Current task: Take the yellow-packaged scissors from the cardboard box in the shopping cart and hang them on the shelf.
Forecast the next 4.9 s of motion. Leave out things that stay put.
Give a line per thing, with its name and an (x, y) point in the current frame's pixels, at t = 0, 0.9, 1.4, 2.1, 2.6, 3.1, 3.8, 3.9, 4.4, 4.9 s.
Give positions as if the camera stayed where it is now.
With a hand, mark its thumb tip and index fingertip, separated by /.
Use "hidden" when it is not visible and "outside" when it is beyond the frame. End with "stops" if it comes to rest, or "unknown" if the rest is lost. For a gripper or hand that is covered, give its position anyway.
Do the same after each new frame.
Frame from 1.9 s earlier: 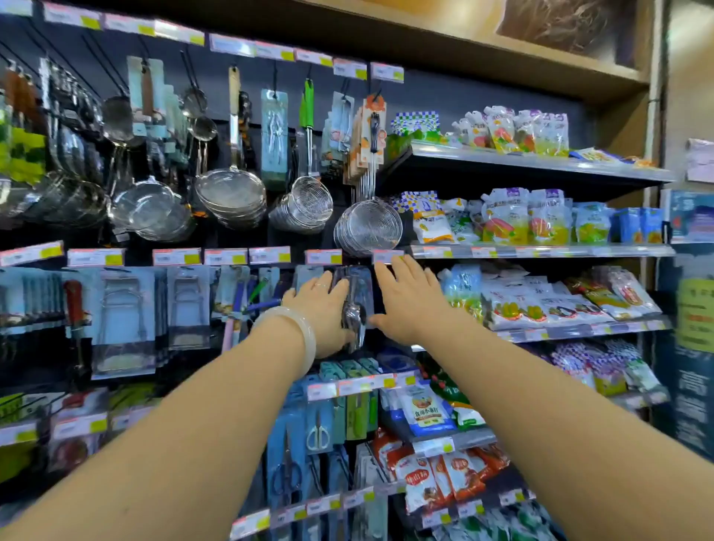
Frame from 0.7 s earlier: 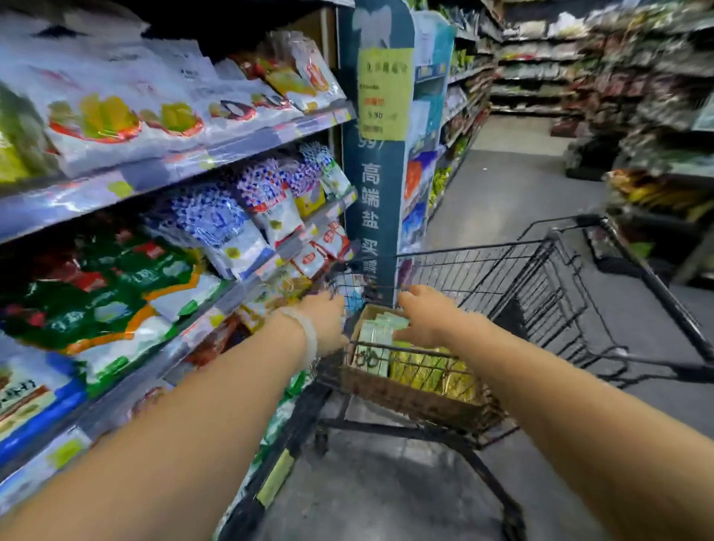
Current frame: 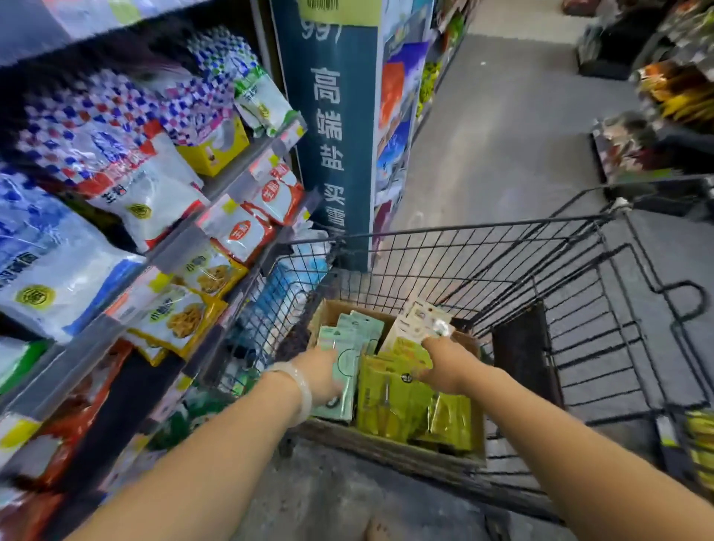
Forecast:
yellow-packaged scissors: (389, 399) (391, 370) (347, 367) (333, 371) (336, 354) (325, 327) outside outside hidden hidden
yellow-packaged scissors: hidden hidden (396, 400) (386, 393) (392, 339) (360, 311) outside outside hidden hidden
left hand: (345, 380)/(334, 352) (377, 369)/(365, 358) (334, 363)/(336, 357) (318, 364)/(324, 359) (318, 347)/(324, 344) (303, 323)/(302, 325) outside outside unknown
right hand: (412, 370)/(424, 344) (413, 342)/(413, 348) (420, 402)/(423, 409) (392, 392)/(412, 398) (406, 334)/(416, 346) (364, 293)/(357, 300) (108, 537)/(88, 507) outside unknown

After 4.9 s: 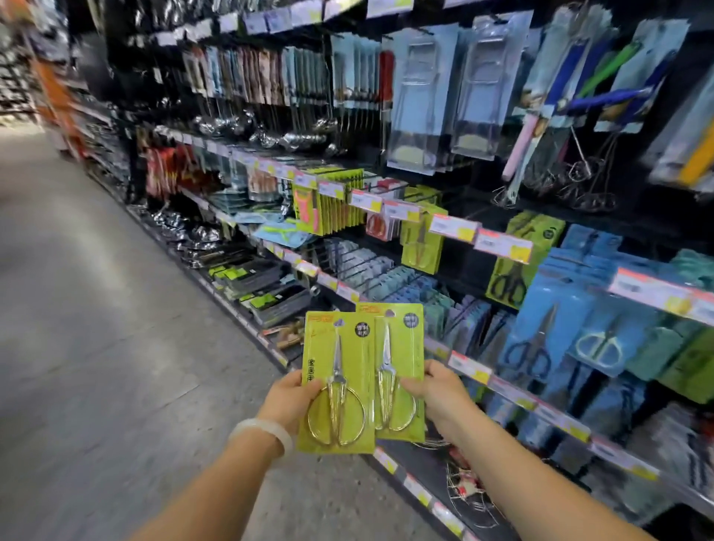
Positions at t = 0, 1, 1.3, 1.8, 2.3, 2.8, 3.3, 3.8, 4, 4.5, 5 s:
yellow-packaged scissors: (338, 383) (342, 258) (347, 260) (349, 252) (348, 255) (351, 255) (359, 259) (389, 238) (390, 246) (415, 224) (415, 224)
yellow-packaged scissors: (394, 371) (369, 209) (364, 205) (353, 195) (349, 190) (348, 188) (343, 147) (343, 147) (343, 147) hidden hidden
left hand: (322, 383)/(328, 381) (334, 260)/(339, 262) (344, 254)/(343, 263) (344, 253)/(348, 256) (342, 254)/(346, 256) (347, 254)/(350, 257) (357, 260)/(361, 263) (385, 240)/(381, 236) (384, 246)/(379, 246) (394, 253)/(389, 256) (483, 332)/(510, 313)
right hand: (394, 383)/(400, 373) (397, 256)/(401, 249) (396, 255)/(400, 250) (395, 256)/(399, 248) (397, 257)/(400, 249) (402, 259)/(407, 252) (380, 255)/(380, 260) (410, 238)/(406, 234) (410, 243)/(413, 255) (419, 256)/(419, 257) (495, 349)/(523, 344)

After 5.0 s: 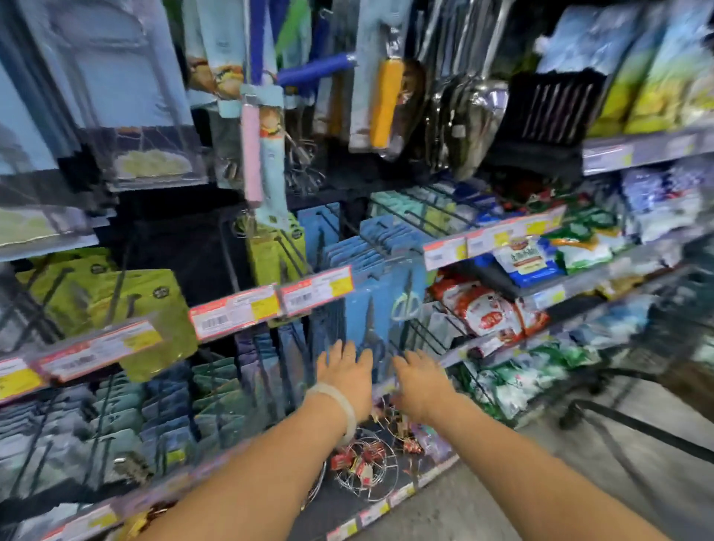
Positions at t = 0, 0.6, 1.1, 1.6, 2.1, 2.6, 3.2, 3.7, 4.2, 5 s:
left hand: (372, 387)/(365, 342) (681, 394)/(685, 363) outside outside outside outside outside outside outside outside/(698, 295)
right hand: (390, 389)/(395, 358) outside outside outside outside outside outside outside outside outside

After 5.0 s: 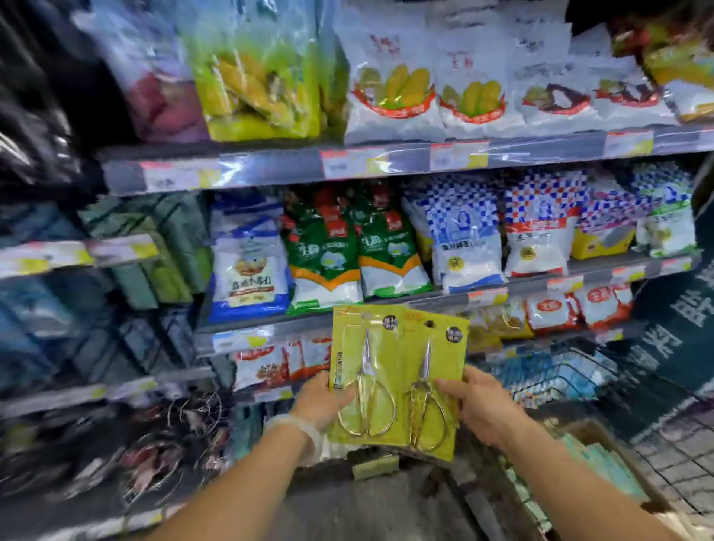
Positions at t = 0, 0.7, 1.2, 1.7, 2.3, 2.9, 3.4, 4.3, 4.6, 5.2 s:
yellow-packaged scissors: (367, 375) outside outside outside outside outside outside outside outside outside
yellow-packaged scissors: (430, 384) outside outside outside outside outside outside outside stops
left hand: (359, 382)/(352, 371) outside outside outside outside outside outside outside outside outside
right hand: (433, 385)/(426, 374) outside outside outside outside outside outside outside outside outside

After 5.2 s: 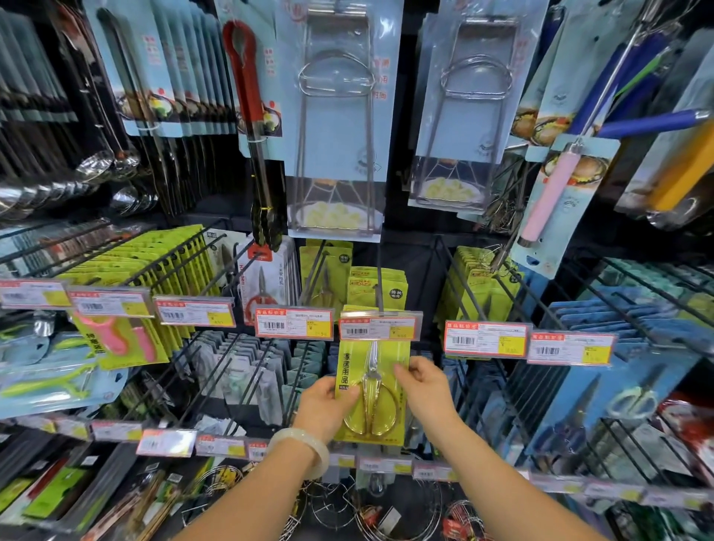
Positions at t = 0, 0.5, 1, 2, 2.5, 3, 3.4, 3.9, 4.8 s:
yellow-packaged scissors: (371, 376) (372, 305) stops
left hand: (357, 387)/(353, 383) (433, 431)/(416, 380) outside outside outside outside outside outside outside
right hand: (394, 364)/(395, 374) (454, 417)/(471, 395) outside unknown

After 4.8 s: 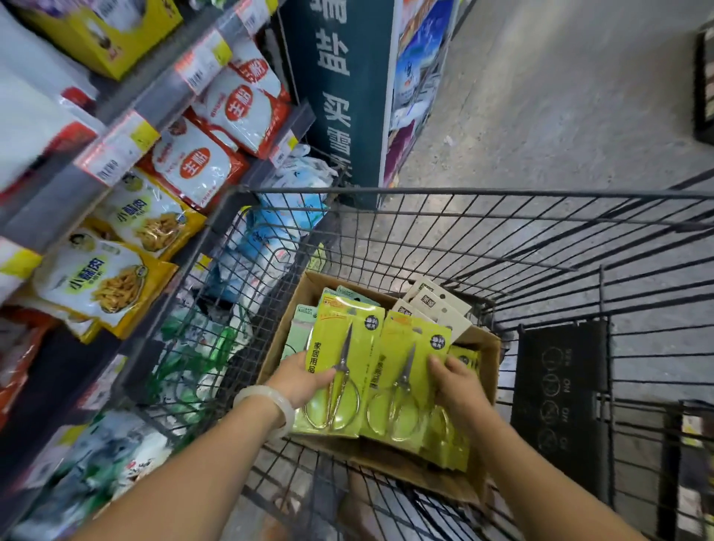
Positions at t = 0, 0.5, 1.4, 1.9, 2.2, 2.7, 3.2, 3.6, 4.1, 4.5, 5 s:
yellow-packaged scissors: (340, 366) (227, 369) hidden hidden hidden hidden hidden hidden hidden hidden hidden
yellow-packaged scissors: (404, 382) (299, 384) hidden hidden hidden hidden hidden hidden hidden hidden hidden
left hand: (336, 368)/(331, 357) (232, 382)/(231, 374) unknown
right hand: (426, 356)/(420, 360) (330, 337)/(323, 325) unknown

